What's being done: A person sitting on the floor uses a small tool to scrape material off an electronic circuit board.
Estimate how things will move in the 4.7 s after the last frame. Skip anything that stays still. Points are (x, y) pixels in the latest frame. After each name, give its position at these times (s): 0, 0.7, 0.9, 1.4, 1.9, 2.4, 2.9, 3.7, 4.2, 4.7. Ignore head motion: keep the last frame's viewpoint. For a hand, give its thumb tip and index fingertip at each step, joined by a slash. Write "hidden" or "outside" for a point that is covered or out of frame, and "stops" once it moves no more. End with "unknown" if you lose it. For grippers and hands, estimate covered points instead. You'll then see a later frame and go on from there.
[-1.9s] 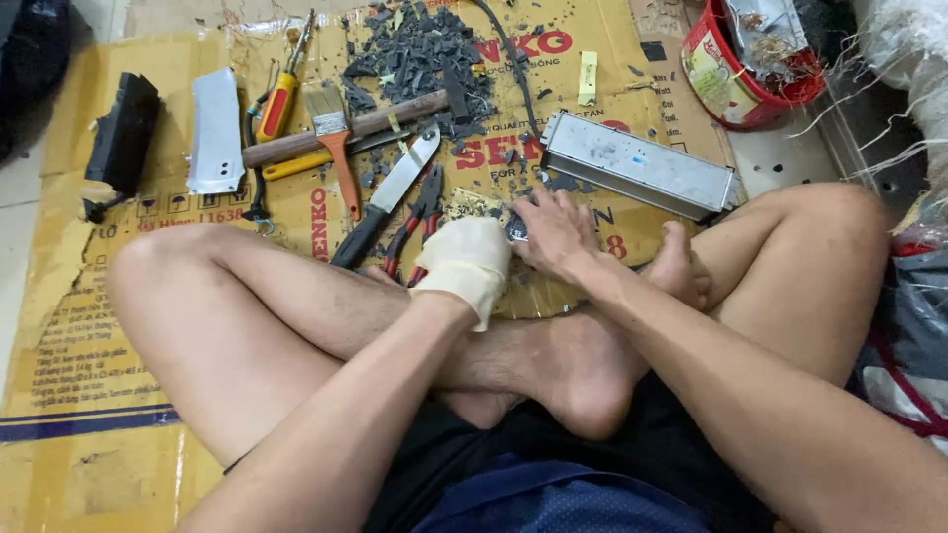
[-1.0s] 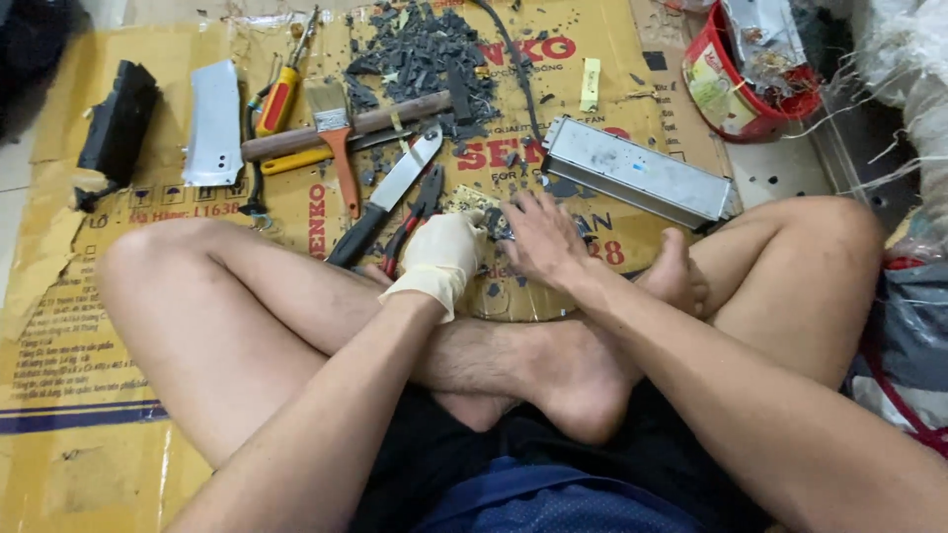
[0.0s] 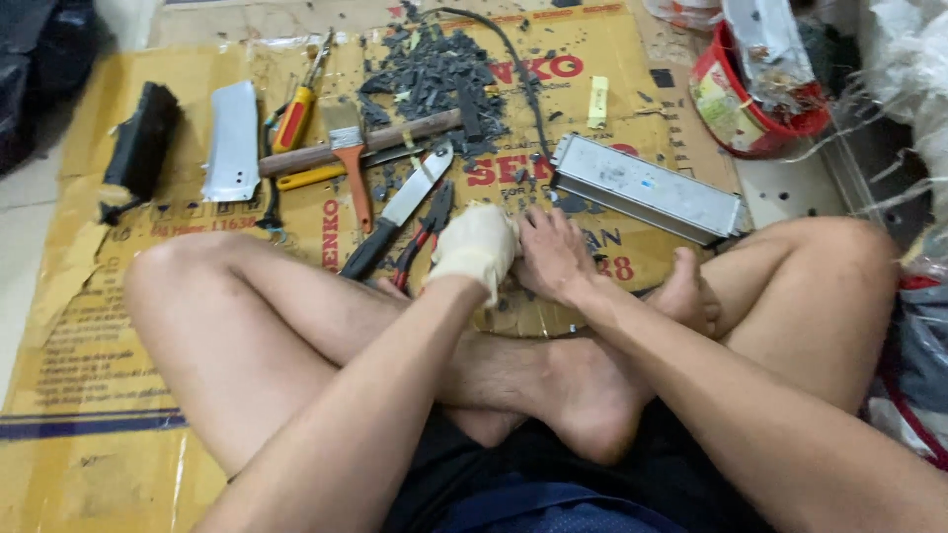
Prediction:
circuit board with dark coating: (517, 237) (507, 241) (506, 242) (513, 247) (513, 239) (526, 239) (534, 241) (543, 240) (538, 239) (534, 242)
small metal scraping tool: (485, 241) (476, 234) (476, 233) (496, 265) (506, 259) hidden hidden hidden hidden hidden
left hand: (495, 232)/(498, 241) (483, 257)/(483, 265) (487, 240)/(486, 235) (498, 278)/(503, 272) (500, 270)/(502, 275) (512, 268)/(500, 262) (535, 242)/(511, 248) (533, 250)/(529, 255) (542, 273)/(533, 270) (512, 246)/(502, 227)
right hand: (524, 260)/(521, 229) (509, 261)/(508, 226) (510, 263)/(510, 232) (523, 267)/(534, 232) (523, 260)/(534, 226) (540, 278)/(567, 232) (541, 279)/(563, 231) (551, 277)/(569, 237) stops

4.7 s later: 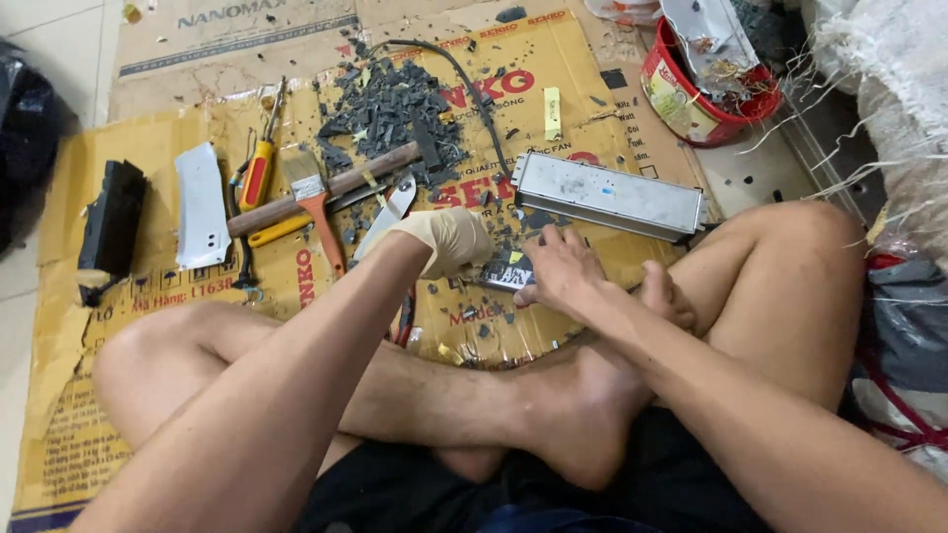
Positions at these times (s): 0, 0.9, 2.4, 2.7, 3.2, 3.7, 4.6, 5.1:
circuit board with dark coating: (496, 265) (481, 263) (468, 272) (481, 276) (466, 275) (469, 267) (477, 274) (479, 274)
left hand: (474, 272)/(464, 252) (507, 293)/(499, 304) (458, 281)/(459, 273) (469, 275)/(475, 277) (532, 277)/(530, 263) (495, 286)/(497, 285) (465, 261)/(455, 254) (468, 258)/(457, 264)
right hand: (519, 296)/(528, 260) (520, 289)/(521, 263) (488, 261)/(481, 255) (494, 273)/(487, 253) (501, 271)/(503, 266) (500, 269)/(485, 257) (496, 308)/(511, 256) (499, 297)/(510, 257)

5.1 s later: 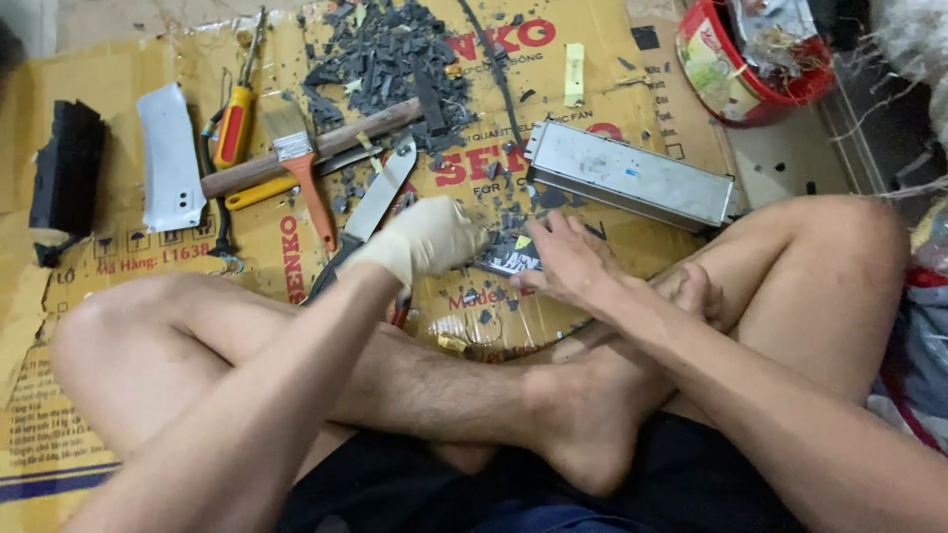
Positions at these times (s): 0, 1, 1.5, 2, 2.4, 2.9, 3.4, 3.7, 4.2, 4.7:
circuit board with dark coating: (496, 250) (502, 244) (492, 234) (501, 237) (527, 245) (488, 241) (508, 241) (514, 236) (527, 241) (498, 239)
left hand: (488, 234)/(474, 239) (477, 238)/(476, 246) (498, 264)/(505, 270) (498, 253)/(497, 254) (515, 267)/(511, 268) (570, 283)/(568, 290) (548, 274)/(552, 276) (535, 256)/(535, 261) (529, 271)/(521, 270) (530, 281)/(537, 273)
right hand: (516, 275)/(528, 234) (513, 274)/(528, 227) (527, 266)/(538, 230) (534, 278)/(549, 237) (537, 277)/(554, 243) (543, 232)/(552, 238) (551, 279)/(563, 252) (537, 270)/(552, 242) (534, 279)/(557, 248) (531, 282)/(556, 250)

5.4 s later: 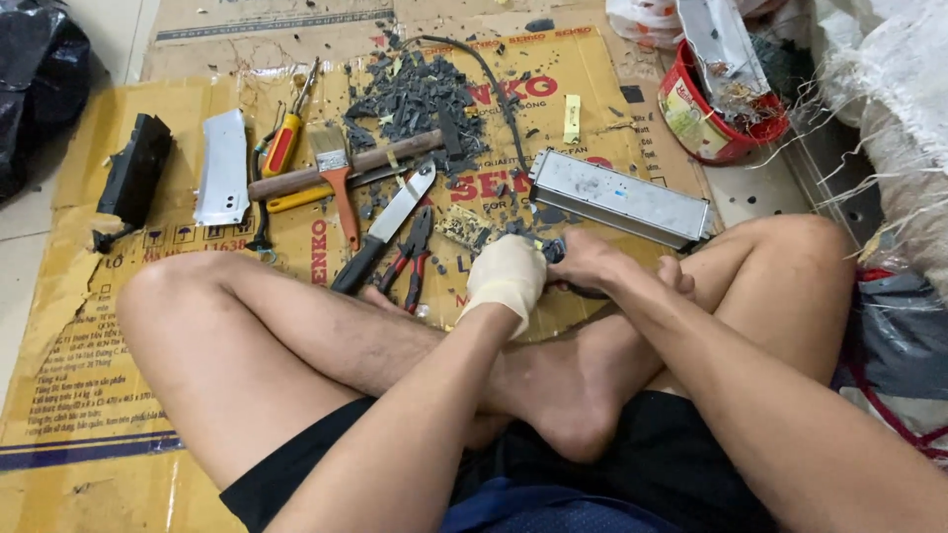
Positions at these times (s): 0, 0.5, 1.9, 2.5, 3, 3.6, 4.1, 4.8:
circuit board with dark coating: (505, 234) (491, 251) (491, 254) (489, 249) (491, 246) (484, 252) (489, 232) (480, 229)
left hand: (530, 254)/(533, 263) (516, 288)/(525, 270) (514, 296)/(524, 276) (514, 288)/(525, 269) (513, 287)/(527, 267) (491, 266)/(490, 282) (506, 261)/(492, 268) (492, 242)/(484, 260)
right hand: (544, 273)/(557, 266) (530, 253)/(540, 252) (538, 254)/(545, 257) (544, 245)/(552, 260) (536, 243)/(553, 252) (526, 260)/(533, 258) (514, 259)/(521, 248) (518, 254)/(514, 251)

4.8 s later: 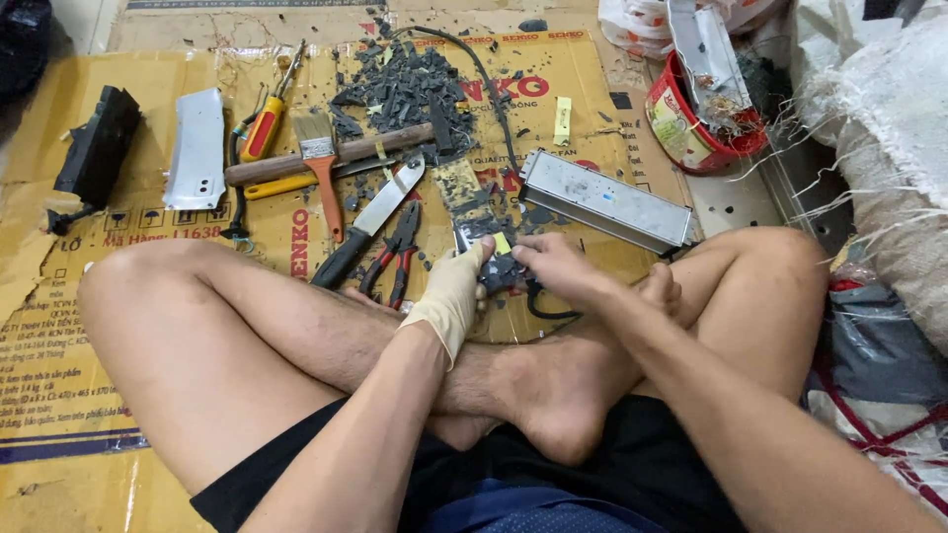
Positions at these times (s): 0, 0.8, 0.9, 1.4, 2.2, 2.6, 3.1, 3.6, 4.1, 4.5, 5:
circuit board with dark coating: (477, 224) (484, 211) (477, 208) (478, 214) (496, 220) (513, 226) (508, 226) (514, 224) (512, 221) (511, 223) (487, 241)
small metal scraping tool: (458, 243) (464, 239) (461, 238) hidden hidden hidden hidden hidden hidden hidden (478, 264)
left hand: (489, 237)/(479, 255) (501, 239)/(488, 245) (491, 233)/(484, 243) (486, 234)/(480, 247) (497, 258)/(500, 263) (520, 279)/(516, 289) (519, 280)/(520, 287) (524, 273)/(522, 278) (512, 264)/(509, 257) (485, 249)/(486, 251) (479, 269)/(481, 265)
right hand: (515, 251)/(509, 247) (526, 242)/(522, 250) (524, 230)/(524, 242) (495, 247)/(512, 238) (501, 272)/(530, 257) (534, 256)/(538, 271) (545, 262)/(539, 277) (546, 254)/(540, 267) (546, 235)/(540, 262) (494, 273)/(530, 255) (497, 281)/(528, 248)

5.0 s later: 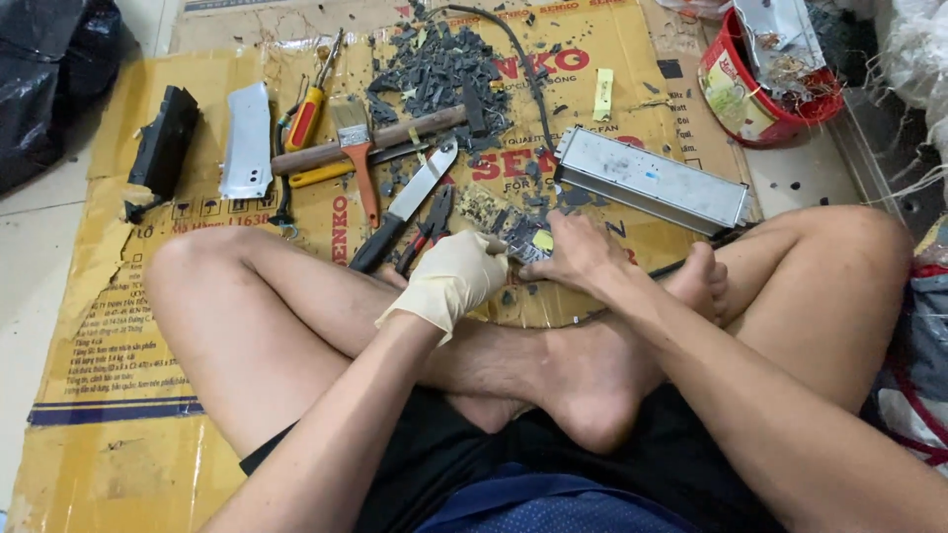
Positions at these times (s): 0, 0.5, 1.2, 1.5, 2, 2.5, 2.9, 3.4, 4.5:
left hand: (503, 259)/(507, 255) (498, 265)/(504, 265) (522, 274)/(518, 271) (527, 279)/(525, 285) (511, 248)/(505, 251) (523, 260)/(533, 253) (496, 248)/(499, 242) (502, 256)/(508, 249) (545, 258)/(542, 272)
right hand: (525, 271)/(558, 237) (523, 284)/(542, 248) (543, 275)/(544, 246) (556, 260)/(551, 256) (517, 274)/(547, 244) (548, 255)/(549, 239) (525, 231)/(546, 224) (559, 187)/(568, 194) (558, 254)/(565, 240)

